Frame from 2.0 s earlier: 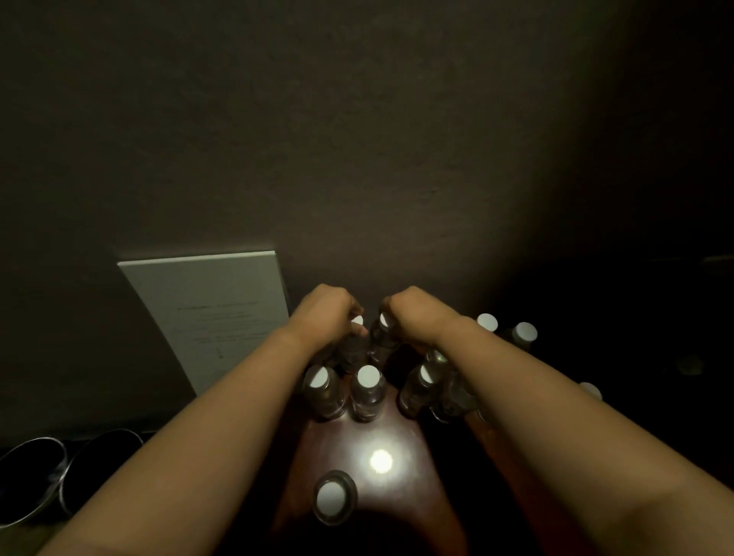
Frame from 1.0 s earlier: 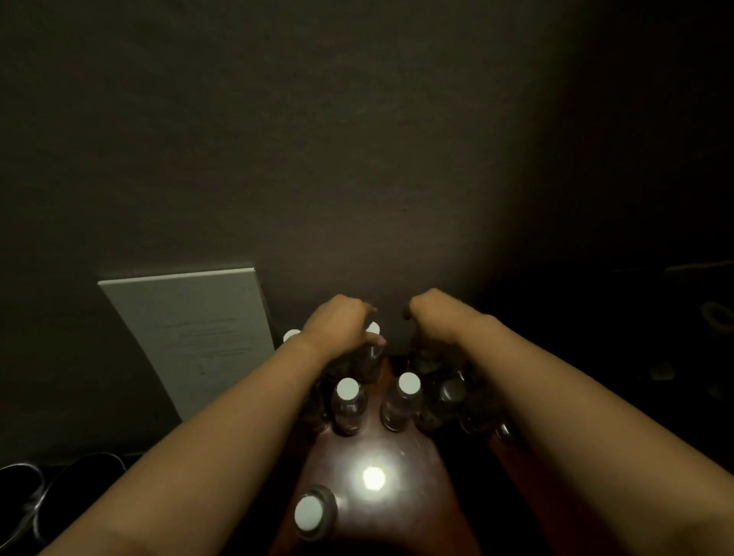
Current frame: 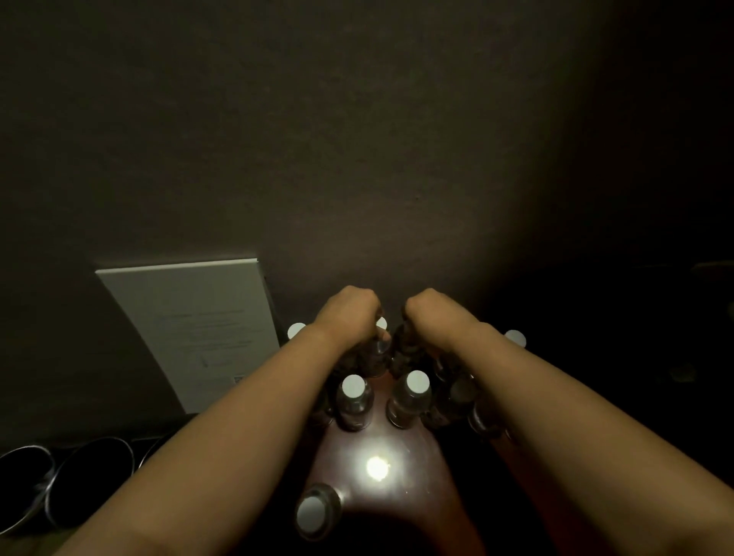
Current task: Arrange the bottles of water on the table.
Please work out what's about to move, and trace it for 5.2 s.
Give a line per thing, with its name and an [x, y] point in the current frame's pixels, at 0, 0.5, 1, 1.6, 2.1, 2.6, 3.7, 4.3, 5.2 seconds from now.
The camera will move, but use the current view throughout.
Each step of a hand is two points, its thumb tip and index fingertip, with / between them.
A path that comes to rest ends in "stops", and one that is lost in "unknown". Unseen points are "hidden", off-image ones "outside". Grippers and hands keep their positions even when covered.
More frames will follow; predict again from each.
clear water bottle with white cap: [407, 346] [410, 344] [408, 344] [414, 343] [413, 342] [414, 339] hidden hidden [412, 331]
clear water bottle with white cap: hidden hidden hidden [463, 350] [448, 343] [450, 340] [452, 342] [452, 342] hidden
clear water bottle with white cap: [476, 330] [476, 330] [476, 330] hidden hidden hidden [479, 342] stops
clear water bottle with white cap: [514, 340] [514, 340] [514, 340] hidden hidden hidden hidden hidden [523, 374]
left hand: [386, 336]/[375, 319] [389, 334]/[378, 315] [385, 336]/[372, 320] [427, 329]/[422, 310] [427, 331]/[421, 311] [429, 330]/[419, 312] [457, 327]/[451, 306] [457, 327]/[450, 307] [497, 325]/[488, 312]
right hand: [411, 328]/[416, 324] [416, 325]/[416, 322] [413, 328]/[414, 322] [468, 330]/[463, 327] [450, 321]/[444, 320] [454, 334]/[444, 311] [489, 319]/[485, 321] [488, 320]/[483, 317] [530, 360]/[537, 355]

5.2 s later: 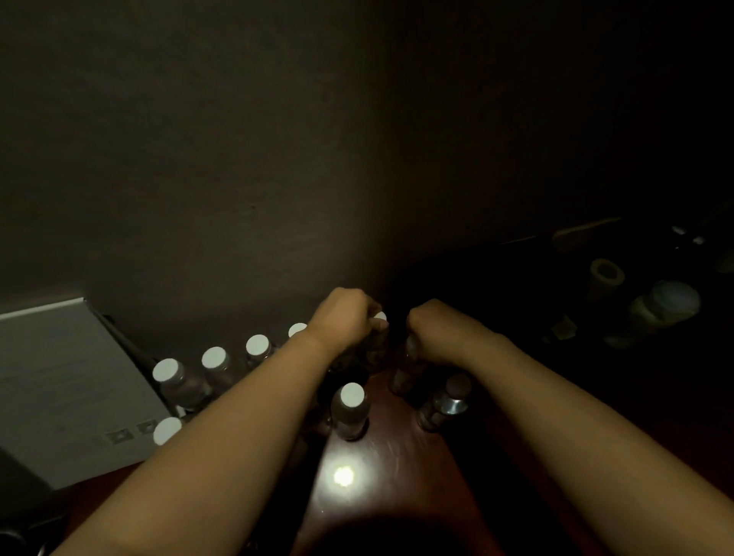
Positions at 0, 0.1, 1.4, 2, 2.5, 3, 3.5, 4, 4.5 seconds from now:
clear water bottle with white cap: [408, 366] [409, 354] [408, 330] stops
clear water bottle with white cap: hidden hidden hidden hidden outside [8, 546] outside outside outside
clear water bottle with white cap: [258, 432] [258, 432] [258, 432] [258, 432] [250, 429] [259, 425] [259, 421] [260, 420] [257, 414]
left hand: [383, 321]/[377, 309] [383, 320]/[377, 306] [383, 322]/[380, 310] [338, 325]/[332, 299] [178, 420]/[175, 394] [164, 461]/[192, 415] [188, 428]/[170, 410] [167, 442]/[179, 397] [179, 437]/[186, 401]
right hand: [413, 350]/[417, 345] [413, 338]/[419, 333] [407, 307]/[411, 312] [390, 311]/[389, 304] [222, 419]/[227, 405] [225, 417]/[231, 410] [227, 419]/[237, 417] [225, 416]/[237, 411] [217, 407]/[227, 403]

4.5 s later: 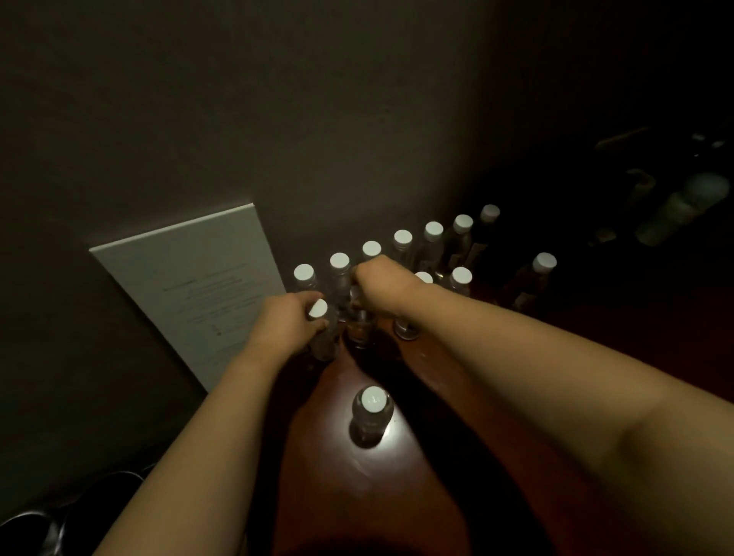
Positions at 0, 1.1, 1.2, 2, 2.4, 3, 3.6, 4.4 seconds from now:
clear water bottle with white cap: [321, 331] [317, 327] [317, 328] [331, 317] [339, 311] stops
clear water bottle with white cap: [412, 312] [412, 312] [412, 312] [412, 307] [396, 301] [387, 300] [395, 297] [400, 292]
clear water bottle with white cap: [456, 284] [456, 284] [456, 284] [456, 284] [456, 284] [456, 284] [455, 295] [424, 285]
left hand: [325, 321]/[321, 297] [320, 320]/[316, 294] [320, 322]/[315, 295] [354, 298]/[347, 300] [353, 294]/[346, 295] [354, 292]/[350, 289] [388, 282]/[381, 277] [388, 283]/[380, 280]
right hand: [357, 290]/[360, 291] [337, 295]/[353, 285] [336, 302]/[356, 289] [418, 280]/[415, 279] [392, 277]/[393, 279] [383, 286]/[375, 273] [454, 278]/[447, 275] [427, 269]/[408, 265]

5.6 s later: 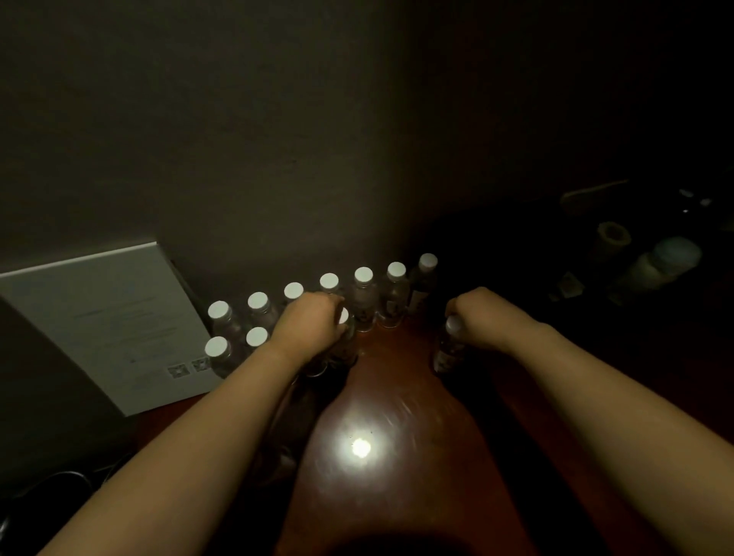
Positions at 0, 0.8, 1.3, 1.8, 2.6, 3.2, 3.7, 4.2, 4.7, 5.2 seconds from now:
clear water bottle with white cap: [258, 339] [258, 339] [258, 339] [260, 348] [263, 363] [260, 349] [257, 337] stops
clear water bottle with white cap: [450, 345] [373, 332] [371, 330] stops
clear water bottle with white cap: [275, 465] [275, 465] [275, 465] [275, 465] [267, 461] [345, 407] [393, 358] [404, 326] [403, 322] [404, 318]
left hand: [345, 318]/[340, 308] [341, 319]/[331, 320] [340, 318]/[333, 318] [332, 316]/[328, 298] [252, 344]/[244, 344] [326, 328]/[322, 309] [350, 318]/[349, 298] [339, 316]/[332, 322] [342, 316]/[335, 316] [339, 308]/[332, 298]
right hand: [454, 320]/[455, 325] [371, 310]/[377, 309] [369, 306]/[369, 305] [367, 311]/[370, 290] [245, 465]/[241, 445] [341, 401]/[339, 375] [392, 344]/[396, 324] [402, 312]/[407, 297] [399, 306]/[404, 289] [405, 301]/[414, 278]

